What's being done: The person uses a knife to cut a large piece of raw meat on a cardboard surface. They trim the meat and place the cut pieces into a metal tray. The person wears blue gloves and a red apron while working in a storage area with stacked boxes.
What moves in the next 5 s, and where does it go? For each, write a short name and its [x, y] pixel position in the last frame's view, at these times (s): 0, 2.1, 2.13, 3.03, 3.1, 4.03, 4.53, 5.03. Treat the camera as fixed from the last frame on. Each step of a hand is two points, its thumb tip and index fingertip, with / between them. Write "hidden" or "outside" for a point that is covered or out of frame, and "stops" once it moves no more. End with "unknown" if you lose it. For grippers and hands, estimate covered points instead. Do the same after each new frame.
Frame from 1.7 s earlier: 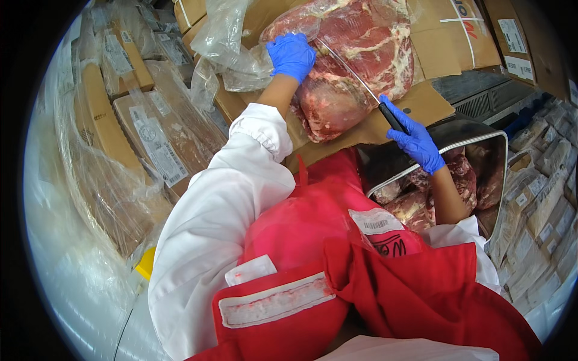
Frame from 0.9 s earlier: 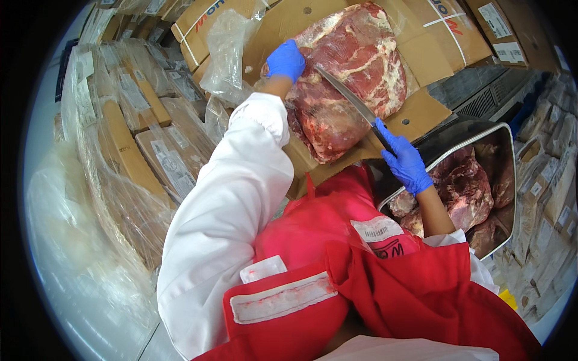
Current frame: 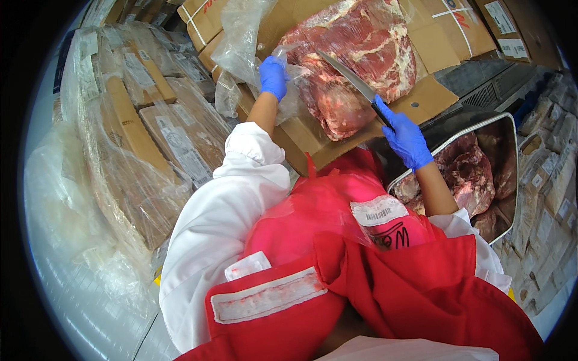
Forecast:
black-handled knife: [362, 88] [395, 116] [396, 112] [386, 104] [386, 103] [380, 100] [377, 101] [389, 109]
large slab of raw meat: [352, 63] [348, 69] [348, 67] [337, 76] [338, 77] [337, 80] stops
clear plastic wrap: [251, 54] [248, 80] [247, 79] [243, 92] [244, 92] [245, 88] stops
left hand: [280, 58]/[283, 59] [285, 75]/[285, 75] [285, 75]/[285, 76] [291, 93]/[296, 88] [289, 90]/[294, 86] [289, 94]/[297, 87] [298, 89]/[299, 84] [288, 87]/[276, 72]
right hand: [386, 129]/[379, 100] [364, 120]/[371, 124] [364, 120]/[372, 124] [352, 115]/[361, 115] [352, 115]/[361, 114] [358, 125]/[363, 125] [358, 126]/[363, 126] [366, 131]/[371, 132]

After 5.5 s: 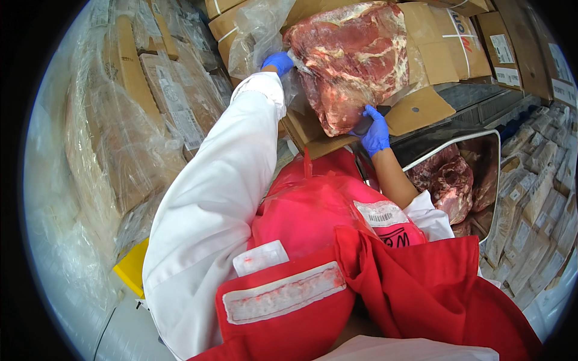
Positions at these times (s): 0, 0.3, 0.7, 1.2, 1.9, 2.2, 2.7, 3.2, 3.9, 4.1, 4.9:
black-handled knife: [390, 103] [390, 104] [389, 114] [437, 105] [452, 95] [438, 28] [395, 66] [402, 48] [409, 63] [359, 84] [356, 122]
large slab of raw meat: [349, 61] [346, 60] [346, 63] [400, 35] [384, 41] [341, 39] [349, 27] [343, 31] [362, 55] stops
clear plastic wrap: [260, 47] [255, 49] [257, 48] outside [299, 0] outside outside outside outside [249, 39] [259, 49]
left hand: [295, 61]/[289, 59] [289, 58]/[287, 64] [282, 58]/[289, 60] outside [346, 11]/[348, 7] outside [276, 38]/[261, 32] [271, 22]/[262, 39] [313, 56]/[303, 33] [293, 64]/[290, 52] [297, 77]/[289, 59]
right hand: [365, 107]/[364, 109] [363, 108]/[363, 110] [363, 113]/[357, 112] [416, 92]/[410, 93] [437, 78]/[431, 78] [417, 25]/[415, 30] [371, 67]/[372, 70] [376, 58]/[380, 60] [389, 83]/[392, 88] [354, 120]/[360, 115] [378, 183]/[373, 143]

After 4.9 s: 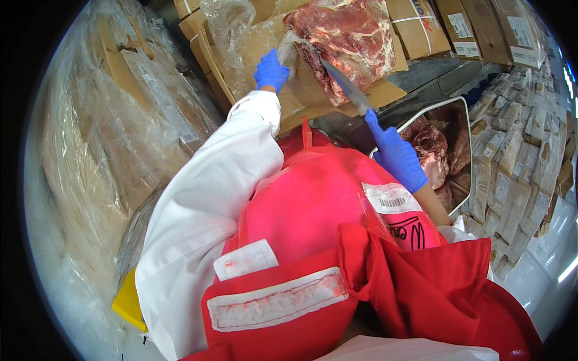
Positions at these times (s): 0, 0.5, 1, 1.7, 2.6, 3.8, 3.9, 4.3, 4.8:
black-handled knife: [357, 97] [323, 65] [314, 53] [330, 75] [333, 59] [331, 71] [326, 76] [336, 95] [334, 78]
clear plastic wrap: [248, 41] [253, 50] [257, 52] [255, 50] [256, 52] [256, 46] [253, 43] [258, 47] [253, 43]
left hand: [284, 67]/[274, 50] [287, 77]/[284, 65] [288, 74]/[284, 63] [287, 75]/[285, 66] [292, 75]/[287, 67] [294, 76]/[288, 71] [291, 76]/[286, 71] [294, 70]/[293, 70] [291, 75]/[288, 67]
right hand: [383, 148]/[374, 113] [357, 91]/[339, 68] [346, 54]/[330, 41] [358, 113]/[342, 85] [373, 86]/[350, 80] [348, 101]/[334, 96] [336, 107]/[327, 104] [338, 135]/[331, 124] [348, 116]/[336, 104]

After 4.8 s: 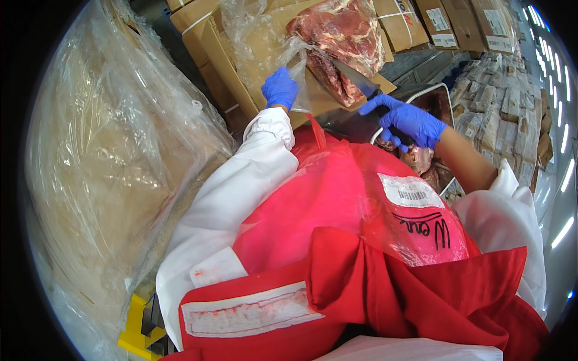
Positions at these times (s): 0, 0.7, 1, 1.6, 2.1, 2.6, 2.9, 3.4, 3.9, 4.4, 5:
black-handled knife: [366, 87] [359, 89] [352, 105] [353, 96] [360, 94] [352, 97] [353, 105] [354, 96] [356, 109] [355, 95] [355, 97]
clear plastic wrap: [254, 43] [246, 28] [247, 21] [251, 18] [250, 7] [245, 8] [241, 8] [248, 2] [245, 2] [250, 1] [244, 1]
left hand: [294, 79]/[288, 70] [303, 74]/[300, 76] [296, 70]/[293, 72] [290, 65]/[288, 67] [284, 61]/[282, 62] [287, 63]/[285, 65] [281, 63]/[278, 64] [290, 64]/[287, 66] [279, 58]/[276, 59] [293, 63]/[289, 65] [280, 56]/[276, 56]
right hand: [384, 128]/[367, 115] [372, 133]/[359, 122] [350, 140]/[346, 127] [347, 134]/[341, 122] [363, 133]/[357, 122] [360, 131]/[354, 122] [357, 137]/[352, 127] [357, 130]/[350, 121] [359, 134]/[352, 123] [355, 130]/[349, 122] [360, 130]/[354, 122]

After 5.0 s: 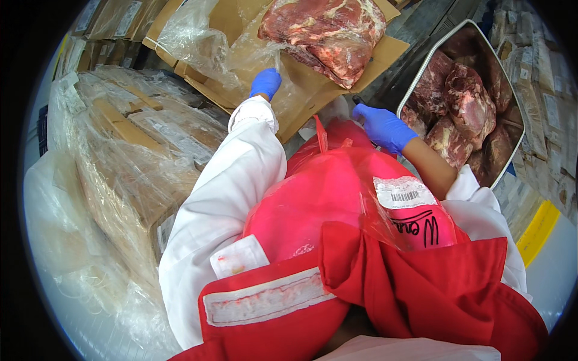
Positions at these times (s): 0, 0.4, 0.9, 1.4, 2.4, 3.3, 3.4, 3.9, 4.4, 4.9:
black-handled knife: [349, 92] [342, 81] [349, 86] [355, 82] [347, 96] [352, 77] [351, 75] [342, 81] [340, 73] [348, 64]
clear plastic wrap: [218, 49] [218, 50] [221, 50] [224, 54] [220, 61] [219, 58] [219, 58] [223, 55] stops
left hand: [276, 76]/[276, 76] [287, 74]/[287, 74] [278, 75]/[279, 76] [286, 76]/[288, 77] [282, 73]/[284, 74] [279, 74]/[281, 74] [278, 74]/[280, 74] [284, 73]/[285, 75] [285, 74]/[286, 75] [273, 62]/[271, 63]
right hand: [367, 125]/[358, 118] [360, 118]/[350, 114] [365, 116]/[357, 112] [378, 109]/[368, 103] [362, 121]/[353, 115] [371, 105]/[363, 99] [373, 104]/[363, 98] [360, 111]/[354, 102] [361, 104]/[351, 100] [381, 87]/[363, 80]

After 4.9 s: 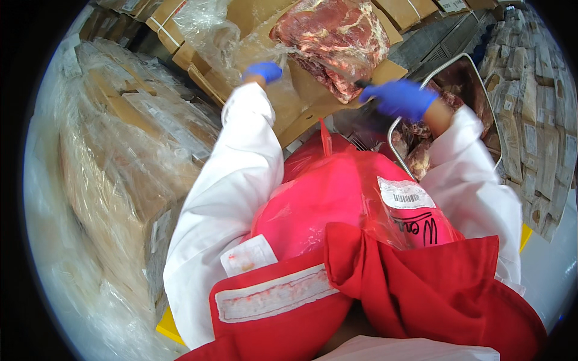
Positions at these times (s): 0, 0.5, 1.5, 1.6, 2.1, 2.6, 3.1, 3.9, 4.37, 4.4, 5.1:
black-handled knife: [353, 79] [353, 85] [351, 97] [350, 97] [357, 104] [354, 94] [352, 97] [351, 93] [344, 93] [348, 94] [351, 100]
clear plastic wrap: [230, 49] [263, 58] [219, 44] stops
right hand: [381, 105]/[365, 97] [385, 36]/[352, 4] [374, 142]/[360, 114] [376, 139]/[365, 109] [383, 138]/[372, 106] [386, 141]/[378, 106] [382, 146]/[374, 115] [376, 125]/[367, 95] [369, 127]/[364, 101] [370, 125]/[365, 99] [362, 122]/[365, 111]

